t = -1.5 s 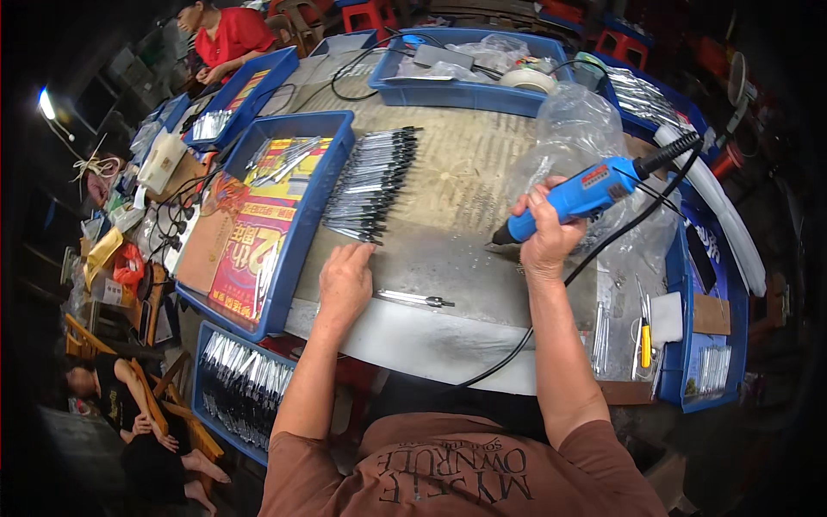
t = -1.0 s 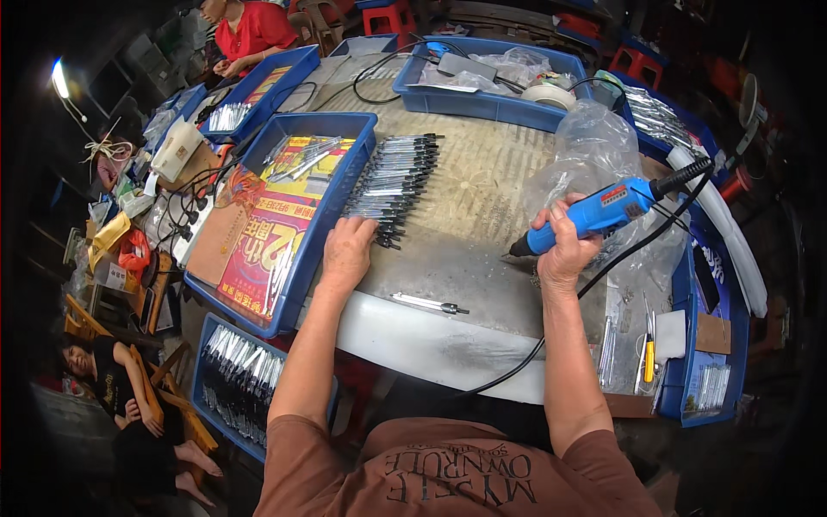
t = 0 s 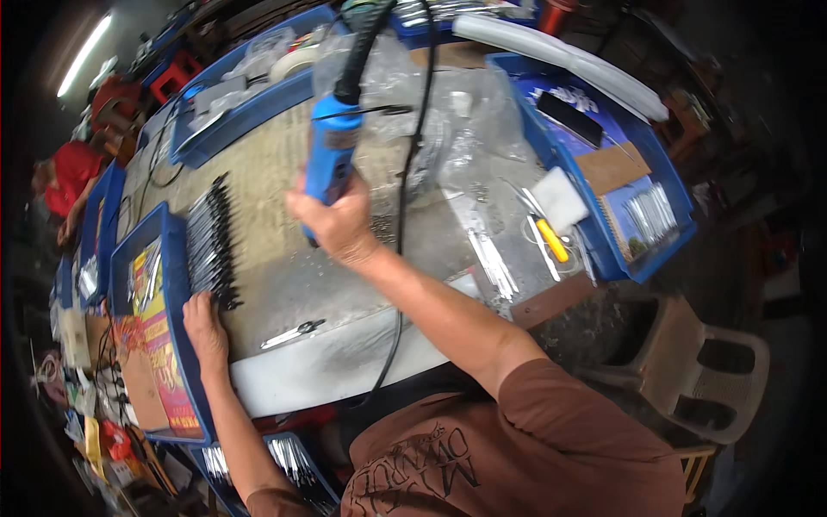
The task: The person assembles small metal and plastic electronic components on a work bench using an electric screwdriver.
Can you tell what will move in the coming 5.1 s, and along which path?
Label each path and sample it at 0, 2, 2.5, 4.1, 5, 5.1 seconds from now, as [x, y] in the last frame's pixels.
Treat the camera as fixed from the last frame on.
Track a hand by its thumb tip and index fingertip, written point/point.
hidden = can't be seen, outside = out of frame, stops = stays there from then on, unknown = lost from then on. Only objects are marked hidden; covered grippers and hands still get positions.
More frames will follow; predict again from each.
blue electric screwdriver: [331, 155] [353, 152] [352, 150] [307, 194] [296, 201] [285, 205]
left hand: [213, 305]/[210, 293] [308, 291]/[301, 287] [304, 290]/[296, 285] [313, 288]/[303, 288] stops
right hand: [291, 193]/[306, 172] [306, 186]/[318, 159] [307, 185]/[317, 160] [274, 241]/[279, 203] [266, 252]/[270, 214] [261, 255]/[263, 220]

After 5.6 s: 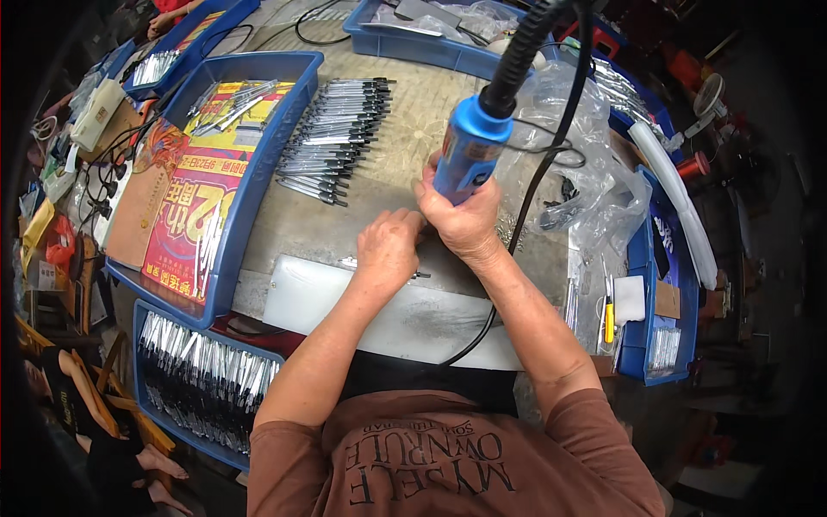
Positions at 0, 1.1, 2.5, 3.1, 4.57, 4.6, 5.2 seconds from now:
blue electric screwdriver: [468, 153] [575, 195] [498, 140] [579, 195] stops
metal compass with black head: hidden [431, 234] hidden [407, 239] [380, 259] stops
left hand: [415, 236]/[415, 230] [437, 240]/[431, 236] [432, 239]/[436, 239] [408, 243]/[407, 235] [317, 201]/[317, 192] [317, 200]/[318, 191] [317, 170]/[320, 162]
right hand: [423, 183]/[435, 162] [522, 193]/[540, 171] [451, 170]/[463, 155] [528, 186]/[546, 171] [541, 185]/[551, 172] stops

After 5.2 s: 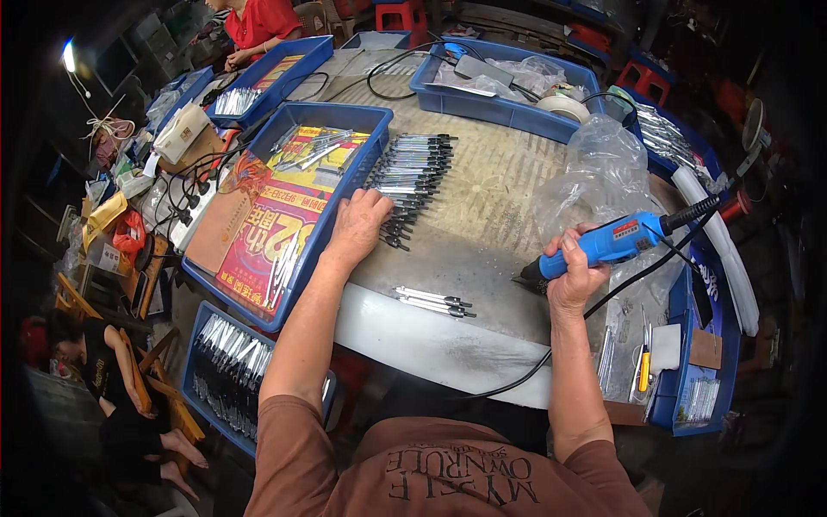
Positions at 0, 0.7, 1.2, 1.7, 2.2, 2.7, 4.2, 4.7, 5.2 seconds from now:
blue electric screwdriver: [607, 244] [611, 243] [608, 242] [609, 241] [607, 240] [605, 239] [611, 242] [611, 240] [569, 205]
left hand: [386, 215]/[389, 208] [451, 269]/[452, 264] [456, 265]/[454, 258] [450, 263]/[448, 259] [456, 271]/[454, 266] [449, 274]/[450, 270] [462, 257]/[458, 252] stops

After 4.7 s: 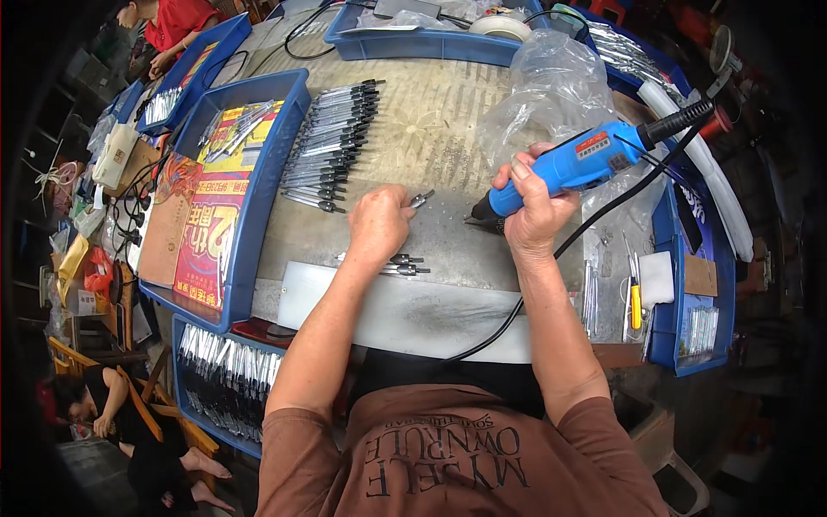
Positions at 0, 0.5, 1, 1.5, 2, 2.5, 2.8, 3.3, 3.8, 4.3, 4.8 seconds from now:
blue electric screwdriver: [574, 164] [513, 128] [492, 124] [457, 111] [466, 119] [553, 141] [542, 142] [497, 125] [480, 118] [458, 113] [583, 179]
metal compass with black head: [411, 206] [421, 207] [424, 207] [424, 208] [424, 209] [431, 213] [431, 212] [434, 212] [426, 220] [417, 228] [408, 236]
left hand: [410, 212]/[404, 208] [414, 211]/[407, 209] [415, 211]/[408, 208] [409, 213]/[411, 209] [408, 213]/[409, 208] [423, 217]/[419, 213] [424, 218]/[418, 216] [425, 218]/[420, 217] [422, 217]/[420, 217] [417, 219]/[421, 215] [400, 238]/[395, 232]
right hand: [521, 164]/[534, 147] [456, 141]/[471, 120] [438, 141]/[454, 119] [411, 144]/[423, 126] [412, 151]/[427, 121] [487, 149]/[507, 125] [482, 152]/[500, 126] [444, 145]/[459, 123] [429, 144]/[444, 123] [412, 151]/[427, 126] [522, 173]/[543, 153]

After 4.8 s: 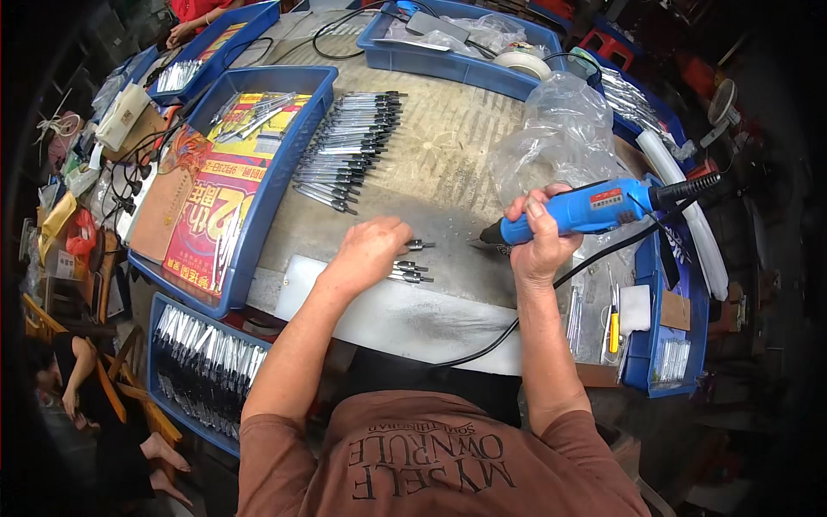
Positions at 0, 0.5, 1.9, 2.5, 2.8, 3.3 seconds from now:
metal compass with black head: [407, 246] [391, 256] [399, 261] [399, 261] hidden hidden
metal compass with black head: hidden hidden [404, 224] [421, 227] [432, 234] [430, 235]
left hand: [403, 247]/[399, 239] [376, 251]/[379, 246] [403, 227]/[399, 220] [416, 232]/[413, 225] [426, 239]/[424, 232] [426, 239]/[422, 233]

